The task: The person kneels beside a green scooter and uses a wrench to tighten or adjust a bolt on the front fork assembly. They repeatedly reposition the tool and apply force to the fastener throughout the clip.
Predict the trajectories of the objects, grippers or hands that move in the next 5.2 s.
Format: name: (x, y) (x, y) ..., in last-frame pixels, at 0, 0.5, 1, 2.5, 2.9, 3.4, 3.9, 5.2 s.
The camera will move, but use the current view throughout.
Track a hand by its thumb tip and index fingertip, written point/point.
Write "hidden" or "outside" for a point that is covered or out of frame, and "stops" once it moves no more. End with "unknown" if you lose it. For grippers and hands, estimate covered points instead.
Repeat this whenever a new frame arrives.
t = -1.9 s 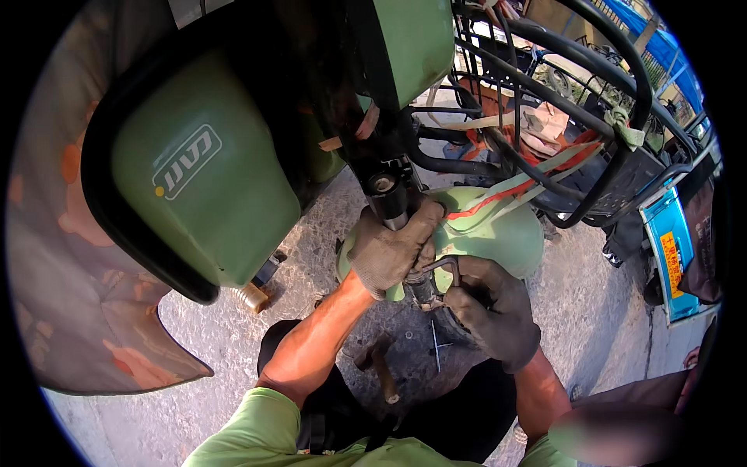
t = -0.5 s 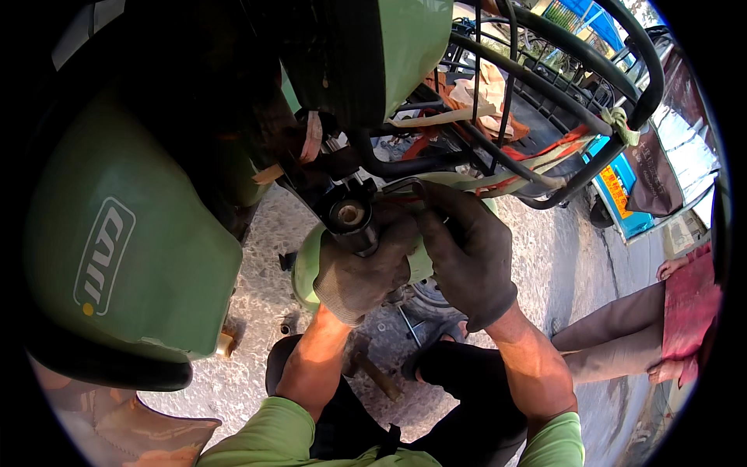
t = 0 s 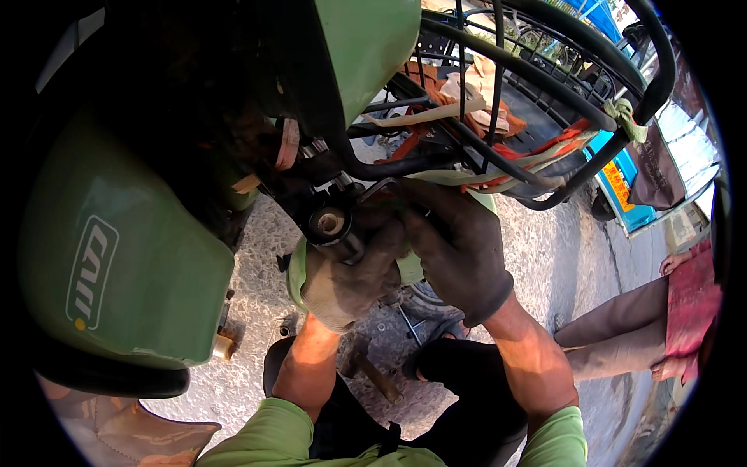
L-shaped metal hex key wrench: (383, 183) (380, 185) (381, 190) (418, 220) (403, 146) (423, 177) (419, 212) (376, 194)
left hand: (387, 239)/(387, 223) (388, 225)/(384, 205) (389, 224)/(386, 205) (388, 242)/(385, 208) (392, 245)/(383, 210) (390, 235)/(389, 209) (383, 229)/(393, 205) (386, 239)/(385, 223)
right hand: (416, 215)/(407, 186) (410, 218)/(402, 188) (406, 229)/(398, 196) (436, 242)/(406, 200) (391, 158)/(372, 136) (403, 181)/(397, 144) (430, 254)/(414, 204) (403, 212)/(394, 193)

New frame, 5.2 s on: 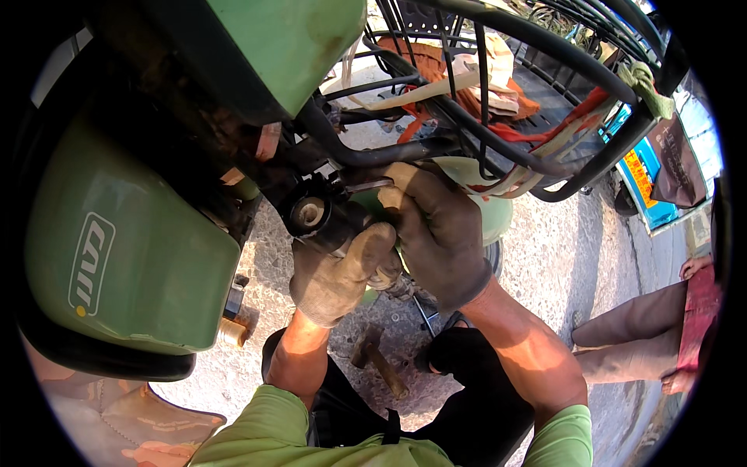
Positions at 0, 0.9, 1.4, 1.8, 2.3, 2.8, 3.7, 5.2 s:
L-shaped metal hex key wrench: (373, 183) (371, 179) (370, 181) (369, 185) (367, 182) (377, 184) (399, 197) (367, 193)
left hand: (384, 230)/(385, 213) (385, 241)/(383, 223) (383, 244)/(386, 221) (379, 239)/(382, 223) (381, 231)/(382, 218) (389, 227)/(396, 213) (400, 216)/(398, 229) (400, 236)/(404, 205)
right hand: (403, 202)/(393, 182) (387, 191)/(390, 174) (386, 191)/(381, 181) (387, 197)/(381, 208) (386, 191)/(380, 191) (387, 170)/(378, 191) (417, 223)/(403, 263) (428, 214)/(433, 239)

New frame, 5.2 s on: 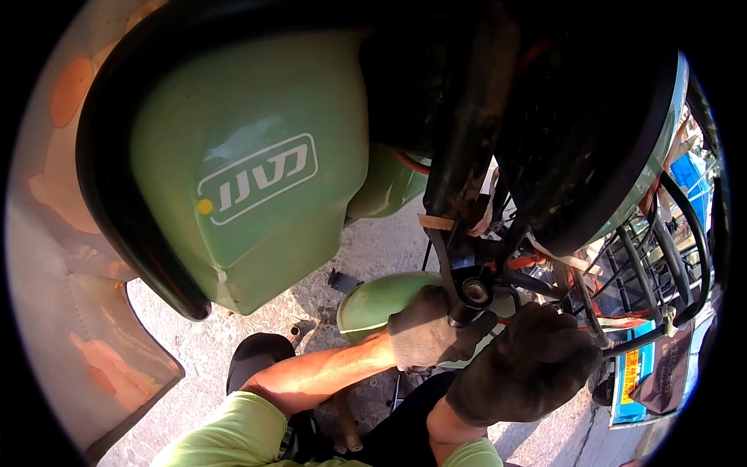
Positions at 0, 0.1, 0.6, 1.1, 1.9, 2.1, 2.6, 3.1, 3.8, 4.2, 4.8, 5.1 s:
L-shaped metal hex key wrench: (516, 299) (515, 297) hidden hidden hidden hidden hidden hidden hidden hidden (501, 287) (494, 282)
left hand: (471, 329)/(491, 310) (469, 328)/(494, 304) (468, 331)/(477, 301) (382, 290)/(371, 259) (318, 364)/(326, 342) (338, 355)/(337, 344) (334, 331)/(328, 320) (458, 339)/(457, 274) (461, 297)/(486, 303) (446, 287)/(492, 288) (440, 280)/(483, 297) (434, 284)/(483, 306)
right hand: (544, 331)/(537, 346) (530, 333)/(537, 346) (553, 304)/(541, 301) (540, 351)/(513, 346) (529, 385)/(507, 376) (517, 374)/(495, 373) (541, 368)/(513, 359) (544, 323)/(578, 312) (589, 370)/(587, 310) (589, 330)/(607, 271) (516, 295)/(518, 276) (506, 290)/(510, 270)

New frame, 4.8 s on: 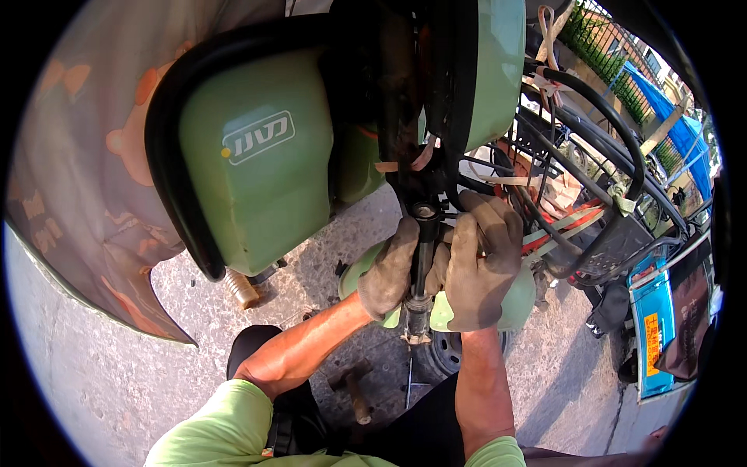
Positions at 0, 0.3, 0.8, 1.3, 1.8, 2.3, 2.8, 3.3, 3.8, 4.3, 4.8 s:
L-shaped metal hex key wrench: (455, 215) (451, 215) (475, 238) (455, 214) (455, 214) (454, 216) (435, 255) (458, 214) (451, 215) (447, 215) (445, 214)
left hand: (401, 215)/(451, 237) (393, 213)/(451, 243) (396, 213)/(447, 220) (391, 217)/(444, 227) (400, 223)/(436, 231) (401, 218)/(445, 234) (403, 219)/(443, 237) (400, 220)/(442, 239) (401, 220)/(441, 235) (401, 221)/(440, 229) (398, 221)/(438, 229)
right hand: (470, 220)/(470, 205) (463, 220)/(465, 203) (480, 236)/(464, 216) (470, 230)/(464, 210) (484, 211)/(455, 204) (483, 213)/(453, 207) (471, 221)/(476, 198) (459, 225)/(469, 212) (460, 227)/(463, 219) (450, 241)/(458, 224) (450, 236)/(458, 219)

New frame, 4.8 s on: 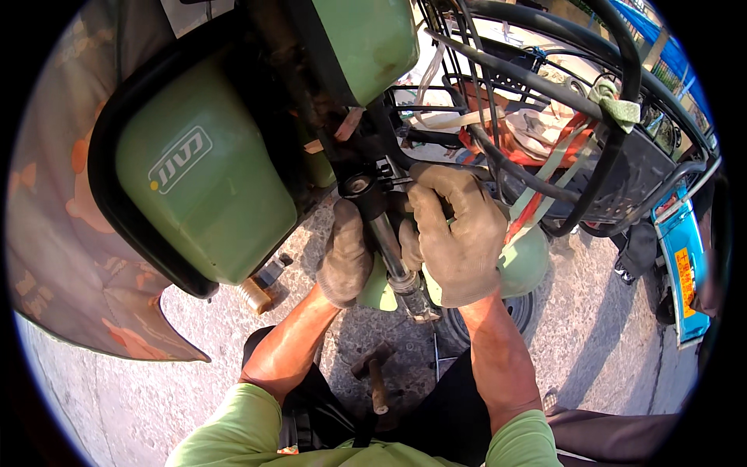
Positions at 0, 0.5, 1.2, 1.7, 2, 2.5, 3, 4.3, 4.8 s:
left hand: (337, 203)/(404, 198) (331, 203)/(397, 189) (332, 208)/(397, 191) (335, 209)/(402, 192) (334, 208)/(406, 190) (332, 208)/(412, 192) (337, 208)/(399, 181) (337, 207)/(414, 189) (340, 211)/(413, 191)
right hand: (416, 204)/(419, 183) (421, 206)/(416, 188) (421, 203)/(417, 188) (421, 220)/(418, 187) (427, 204)/(426, 176) (421, 198)/(425, 178) (424, 209)/(420, 178) (430, 205)/(430, 182) (429, 204)/(428, 183)

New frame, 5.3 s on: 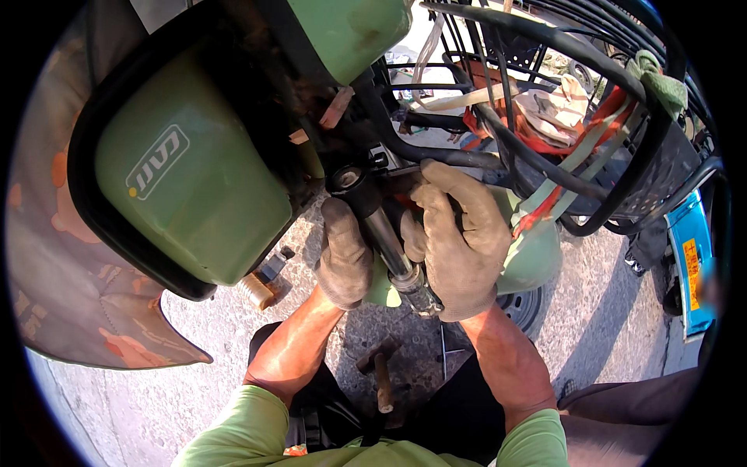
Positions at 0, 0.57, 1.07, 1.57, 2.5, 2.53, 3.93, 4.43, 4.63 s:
L-shaped metal hex key wrench: (405, 170) (407, 171) (418, 169) (438, 162) (434, 199) (432, 202) (410, 171) (409, 165) (388, 161)
left hand: (322, 212)/(413, 181) (326, 210)/(409, 180) (357, 203)/(393, 194) (388, 192)/(402, 173) (420, 206)/(414, 178) (415, 204)/(414, 177) (334, 202)/(427, 191) (323, 207)/(420, 183) (317, 204)/(419, 180)
right hand: (430, 197)/(423, 174) (428, 195)/(424, 173) (439, 174)/(425, 185) (452, 146)/(442, 196) (433, 168)/(430, 218) (435, 178)/(434, 226) (552, 279)/(466, 226) (570, 235)/(509, 141) (547, 255)/(491, 130)

